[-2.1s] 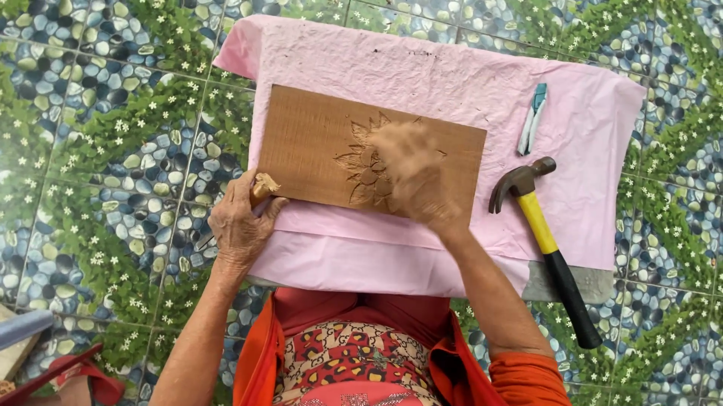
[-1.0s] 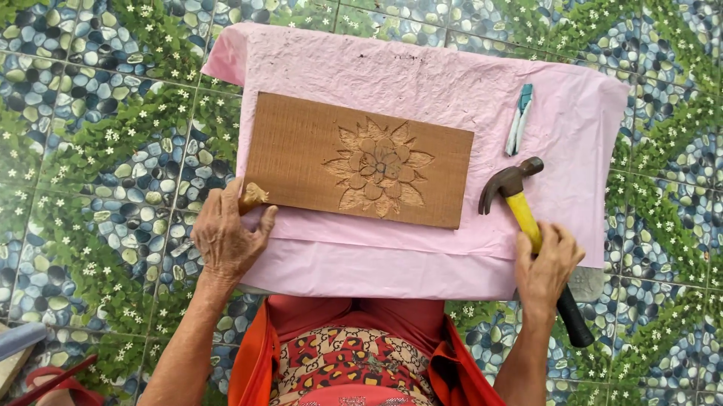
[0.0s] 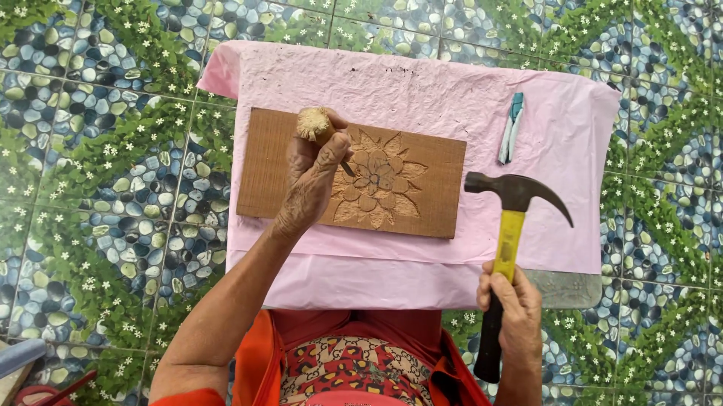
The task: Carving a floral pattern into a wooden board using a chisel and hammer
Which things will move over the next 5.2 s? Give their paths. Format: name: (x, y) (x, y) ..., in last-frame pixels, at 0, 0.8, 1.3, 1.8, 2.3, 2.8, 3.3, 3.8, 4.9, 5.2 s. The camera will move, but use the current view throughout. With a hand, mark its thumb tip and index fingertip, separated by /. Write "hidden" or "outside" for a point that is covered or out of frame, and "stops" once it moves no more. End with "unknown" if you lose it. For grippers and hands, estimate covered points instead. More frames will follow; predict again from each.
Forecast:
claw hammer with yellow and black handle: (506, 257) (494, 260) (487, 263) (487, 264) (485, 247) (475, 224) (467, 175) (471, 164) (510, 168) (457, 182)
wooden-handled chisel: (331, 145) (328, 137) (321, 139) (324, 138) (318, 138) (325, 140) (345, 150) (347, 155) (350, 156) (346, 162)
left hand: (341, 138)/(342, 125) (336, 122)/(326, 109) (314, 116)/(308, 105) (317, 119)/(314, 108) (310, 121)/(307, 111) (326, 122)/(325, 114) (366, 145)/(363, 135) (367, 149)/(367, 143) (371, 151)/(373, 157) (371, 158)/(374, 161)
right hand: (496, 277)/(486, 267) (477, 274)/(473, 269) (472, 275)/(467, 270) (471, 276)/(467, 271) (471, 262)/(467, 258) (461, 241)/(456, 239) (464, 199)/(468, 165) (462, 191)/(469, 144) (499, 198)/(527, 139) (457, 203)/(467, 168)

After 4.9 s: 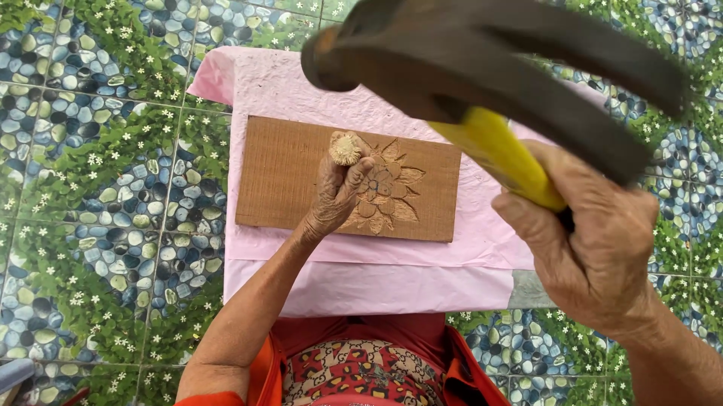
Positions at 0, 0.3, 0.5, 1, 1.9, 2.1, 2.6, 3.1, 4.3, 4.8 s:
claw hammer with yellow and black handle: (520, 175) (461, 187) (484, 192) (485, 201) (467, 197) (493, 195) (490, 204) (483, 207) (498, 180) (484, 189)
wooden-handled chisel: (349, 162) (345, 168) (342, 160) (326, 157) (334, 171) (333, 170) (331, 167) (328, 164) (349, 172) (331, 166)
left hand: (369, 157)/(371, 162) (369, 164)/(372, 166) (365, 159)/(359, 156) (355, 156)/(350, 152) (364, 167)/(374, 168) (361, 162)/(369, 158) (353, 163)/(353, 139) (354, 162)/(347, 137) (372, 162)/(359, 183) (357, 157)/(356, 159)
right hand: (503, 202)/(528, 144) (460, 206)/(468, 172) (477, 215)/(483, 169) (479, 223)/(484, 181) (462, 218)/(467, 181) (484, 212)/(484, 161) (479, 222)/(480, 182) (480, 231)/(490, 191) (500, 213)/(499, 171) (473, 209)/(478, 175)

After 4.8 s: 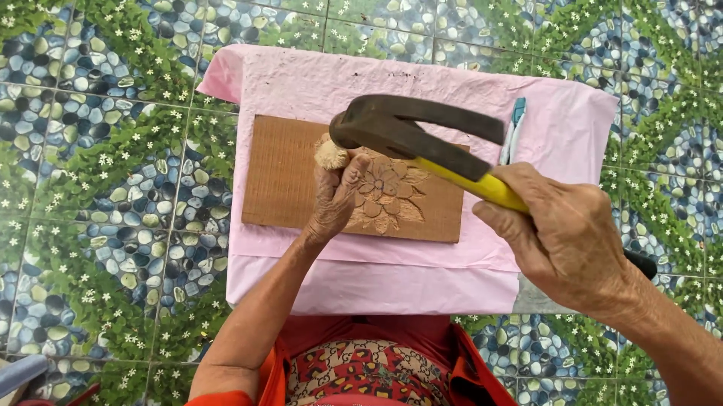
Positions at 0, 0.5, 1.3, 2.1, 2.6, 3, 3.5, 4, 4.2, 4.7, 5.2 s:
claw hammer with yellow and black handle: (491, 189) (506, 203) (500, 201) (491, 201) (499, 213) (459, 209) (486, 204) (482, 199) stops
wooden-handled chisel: (337, 167) (333, 165) (330, 171) (328, 171) (325, 167) (323, 164) (321, 160) (331, 153) stops
left hand: (363, 157)/(362, 160) (361, 161)/(352, 141) (360, 167)/(351, 157) (358, 167)/(343, 144) (349, 190)/(350, 170) (360, 167)/(357, 163) (352, 160)/(327, 129) (358, 156)/(355, 138) (361, 156)/(358, 142) (361, 160)/(351, 132) (365, 153)/(360, 137)
right hand: (481, 210)/(486, 176) (489, 219)/(492, 189) (478, 217)/(485, 184) (473, 221)/(475, 190) (484, 219)/(499, 199) (476, 222)/(458, 188) (467, 221)/(470, 198) (475, 222)/(480, 200) (477, 220)/(481, 202) (478, 221)/(483, 202) (476, 220)/(481, 196)

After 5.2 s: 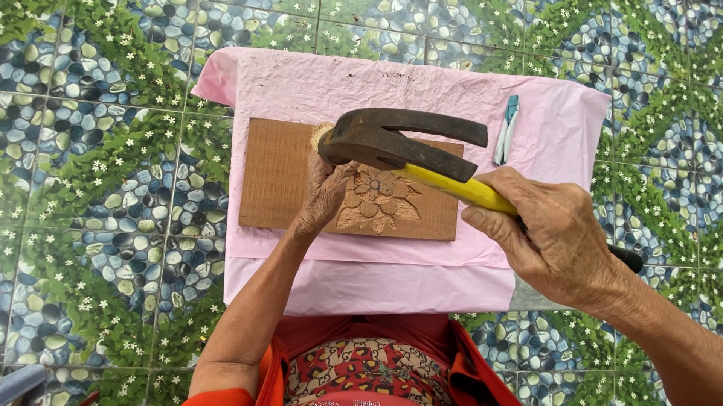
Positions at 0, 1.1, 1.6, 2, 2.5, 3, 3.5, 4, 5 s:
claw hammer with yellow and black handle: (477, 194) (465, 158) (468, 163) (470, 159) (480, 131) (482, 80) (490, 120) (483, 128) (472, 127)
wooden-handled chisel: (325, 150) (343, 149) (344, 149) (348, 147) (358, 140) (355, 138) (341, 134) (346, 137) (351, 144)
left hand: (359, 154)/(354, 138) (367, 147)/(347, 164) (364, 139)/(363, 145) (369, 141)/(360, 153) (377, 141)/(367, 146) (382, 154)/(357, 151) (371, 141)/(358, 145) (373, 144)/(351, 153) (375, 149)/(364, 154)
right hand: (469, 217)/(473, 194) (458, 181)/(467, 171) (467, 187)/(473, 165) (467, 181)/(473, 160) (484, 161)/(511, 158) (495, 117)/(508, 133) (488, 145)/(510, 169) (487, 156)/(508, 175) (476, 163)/(497, 167)

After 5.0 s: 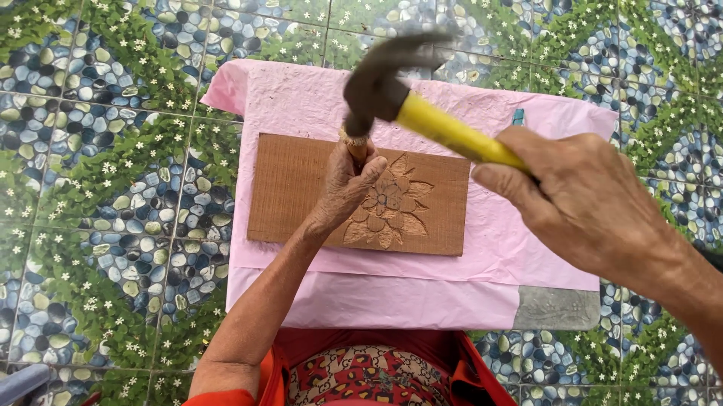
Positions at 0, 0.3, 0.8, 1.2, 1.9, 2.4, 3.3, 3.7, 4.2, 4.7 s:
claw hammer with yellow and black handle: (488, 150) (500, 103) (471, 141) (511, 148) (530, 275) (531, 265) stops
wooden-handled chisel: (359, 153) (359, 154) (360, 154) (351, 176) (281, 235) (260, 254) (264, 257) (258, 259) (259, 264) (251, 267)
teal and white toothbrush: (517, 118) (517, 118) (517, 118) (517, 118) (517, 118) (517, 118) (377, 191) (328, 216) (484, 119) (479, 139)
left hand: (383, 159)/(372, 163) (383, 162)/(373, 155) (383, 161)/(372, 159) (380, 177)/(374, 184) (295, 236)/(302, 219) (300, 245)/(297, 234) (304, 245)/(297, 231) (301, 250)/(295, 236) (296, 253)/(288, 239) (289, 255)/(279, 241)
right hand: (485, 177)/(506, 180) (504, 138)/(516, 158) (478, 168)/(498, 177) (505, 182)/(492, 195) (516, 281)/(520, 273) (513, 175)/(538, 148) (378, 174)/(381, 177) (337, 216)/(340, 215) (481, 124)/(487, 125) (481, 142)/(482, 144)

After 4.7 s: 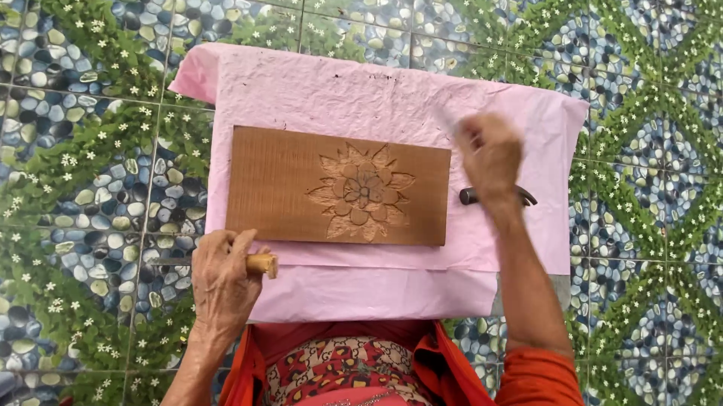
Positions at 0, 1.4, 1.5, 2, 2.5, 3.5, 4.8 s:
claw hammer with yellow and black handle: (497, 197) (497, 197) (497, 197) (497, 197) (505, 248) (514, 265) (446, 242)
wooden-handled chisel: (224, 263) (229, 224) (237, 221) (222, 223) (283, 237) (320, 168) (352, 167)
teal and white toothbrush: (452, 126) (488, 158) stops
wooden board with carved flower: (338, 186) (342, 179) (351, 176) stops
left hand: (265, 249)/(253, 235) (300, 240)/(255, 182) (304, 234)/(263, 183) (289, 217)/(256, 177) (335, 240)/(336, 203) (309, 151)/(329, 143) (355, 152)/(343, 134)
right hand: (454, 130)/(456, 132) (439, 149)/(450, 138) (443, 146)/(454, 131) (480, 170)/(490, 153) (497, 235)/(513, 225) (504, 269)/(517, 261) (445, 244)/(433, 235)

